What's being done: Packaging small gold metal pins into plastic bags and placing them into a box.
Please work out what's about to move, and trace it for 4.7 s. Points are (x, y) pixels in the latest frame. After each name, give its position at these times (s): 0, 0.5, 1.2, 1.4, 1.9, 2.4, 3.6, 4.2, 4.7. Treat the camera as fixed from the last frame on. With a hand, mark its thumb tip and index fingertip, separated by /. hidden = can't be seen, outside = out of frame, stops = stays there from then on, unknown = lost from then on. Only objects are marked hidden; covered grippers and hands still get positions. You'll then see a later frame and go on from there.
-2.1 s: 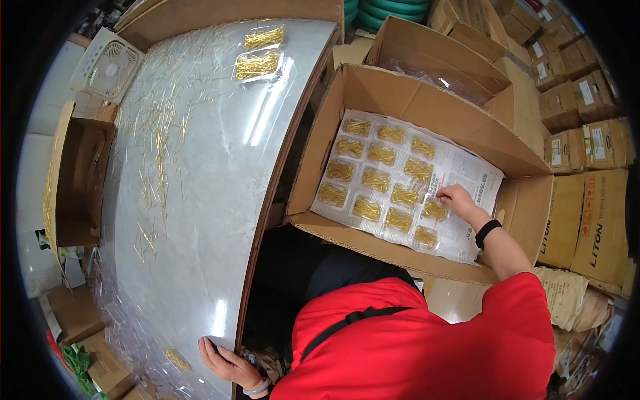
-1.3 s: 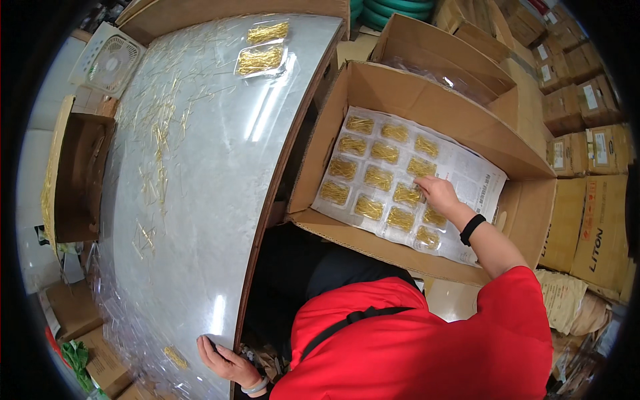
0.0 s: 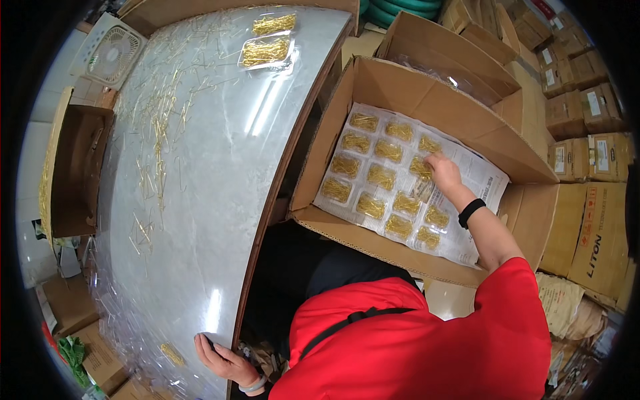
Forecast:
clear pack of gold pins: (430, 146) (430, 146) (430, 145) (428, 149) (423, 164) stops
clear pack of gold pins: (420, 168) (418, 170) (418, 185) stops
clear pack of gold pins: (436, 217) (436, 217) (436, 217) (436, 217) (436, 217) (436, 217) (452, 158) (437, 147) (430, 144)
right hand: (432, 165)/(425, 161) (429, 163)/(424, 158) (442, 143)/(437, 134) (440, 142)/(433, 135) (431, 155)/(427, 149) (426, 138)/(428, 137) (466, 161)/(464, 160) (450, 151)/(449, 149) (443, 144)/(443, 144)

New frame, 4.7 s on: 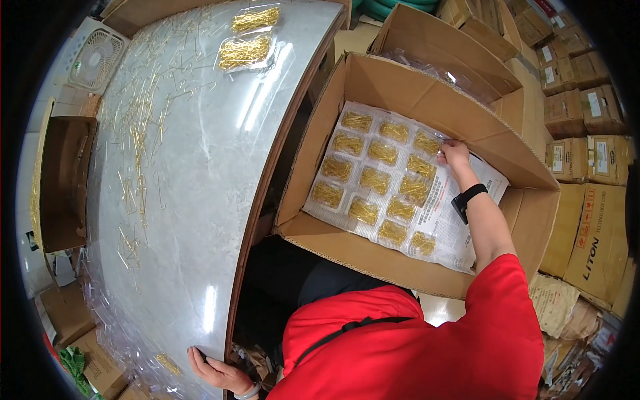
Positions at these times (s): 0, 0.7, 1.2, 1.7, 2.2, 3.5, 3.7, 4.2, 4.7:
right hand: (441, 144)/(441, 144) (440, 236)/(440, 237) (433, 239)/(433, 239) (423, 154)/(419, 153) (408, 129)/(405, 122) (414, 137)/(415, 134) (413, 135)/(413, 132) (391, 97)/(391, 95) (284, 27)/(291, 36)

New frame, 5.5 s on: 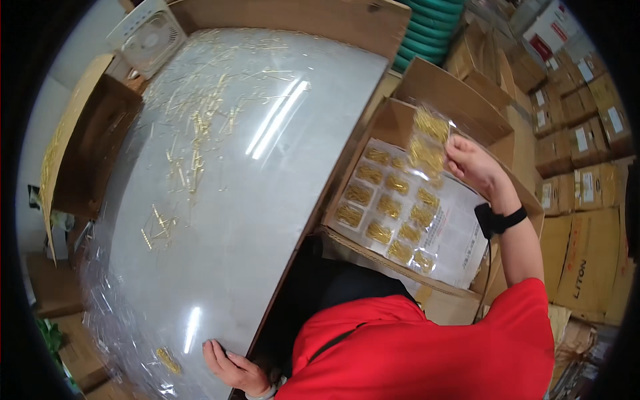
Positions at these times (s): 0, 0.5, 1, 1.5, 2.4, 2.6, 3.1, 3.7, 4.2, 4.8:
clear pack of gold pins: (426, 156) (438, 239) (431, 234) (432, 242) (426, 236) stops
clear pack of gold pins: (431, 125) (444, 219) (439, 215) (438, 221) stops
right hand: (445, 146)/(448, 154) (450, 230)/(452, 235) (444, 227)/(446, 232) (445, 233)/(446, 238) (418, 258)/(421, 252) (413, 260)/(416, 255) (437, 256)/(441, 264) (428, 262)/(427, 268) (450, 205)/(449, 207) (436, 184)/(436, 179)

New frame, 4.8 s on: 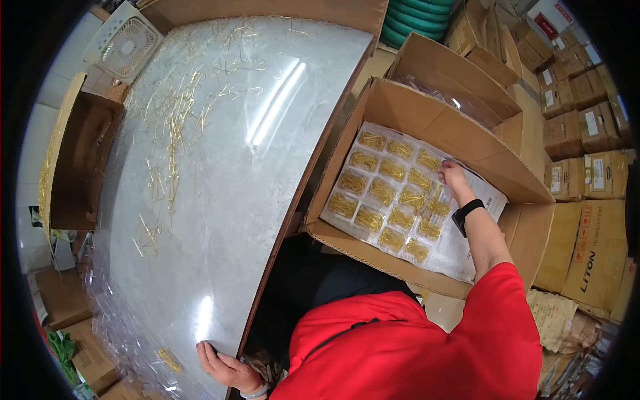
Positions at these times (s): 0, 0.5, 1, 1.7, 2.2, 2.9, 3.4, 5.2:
loose gold pins: (176, 125) (176, 125) (176, 125) (176, 125) (176, 125) (176, 125) (165, 139) (188, 204)
right hand: (439, 168)/(439, 162) (459, 179)/(458, 174) (446, 199)/(441, 192) (452, 201)/(449, 192) (454, 216)/(453, 216) (192, 251)/(160, 220) (172, 171)/(179, 124) (169, 77)/(174, 58)

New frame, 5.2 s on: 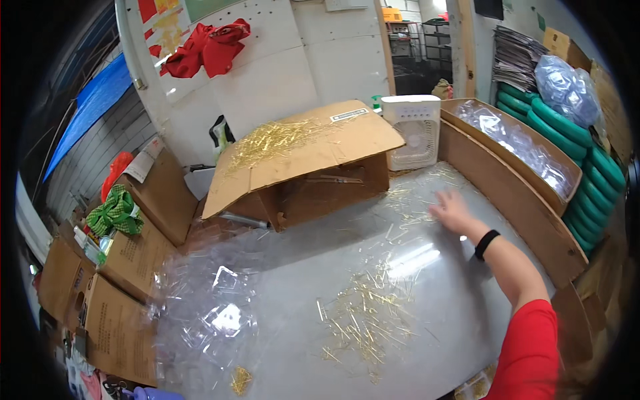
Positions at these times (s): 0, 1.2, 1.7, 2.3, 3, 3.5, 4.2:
loose gold pins: (368, 305) (372, 297) (350, 311) (337, 310) (318, 313) stops
small bunch of gold pins: hidden hidden hidden hidden (337, 358) (356, 361) (337, 373)
right hand: (429, 209)/(435, 192) (374, 242)/(377, 219) (316, 299)/(307, 274) (352, 326)/(355, 286) (342, 395)/(335, 363) (365, 379)/(369, 349) (348, 387)/(340, 378)

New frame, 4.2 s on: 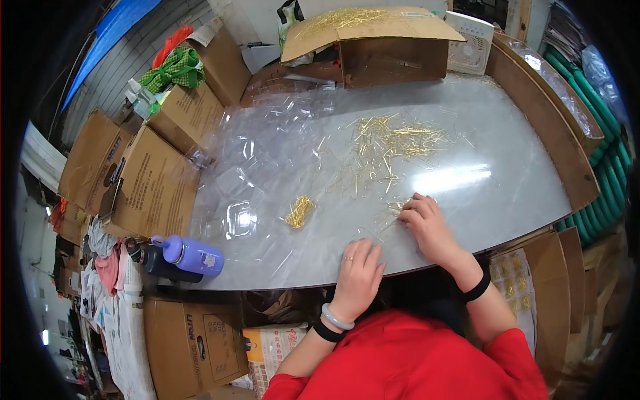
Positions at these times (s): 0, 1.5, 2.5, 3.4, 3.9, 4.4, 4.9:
small bunch of gold pins: (398, 211) (386, 244) (387, 247) (368, 246) (376, 252) (381, 245) (375, 251)
left hand: (380, 267)/(378, 248) (379, 264)/(375, 235) (380, 259)/(378, 228) (352, 255)/(357, 240) (367, 264)/(363, 233) (371, 265)/(366, 234) (358, 262)/(357, 240)
right hand: (406, 231)/(400, 217) (399, 250)/(387, 227) (392, 258)/(382, 222) (381, 260)/(375, 238) (382, 262)/(373, 236) (391, 256)/(387, 227) (393, 263)/(383, 235)

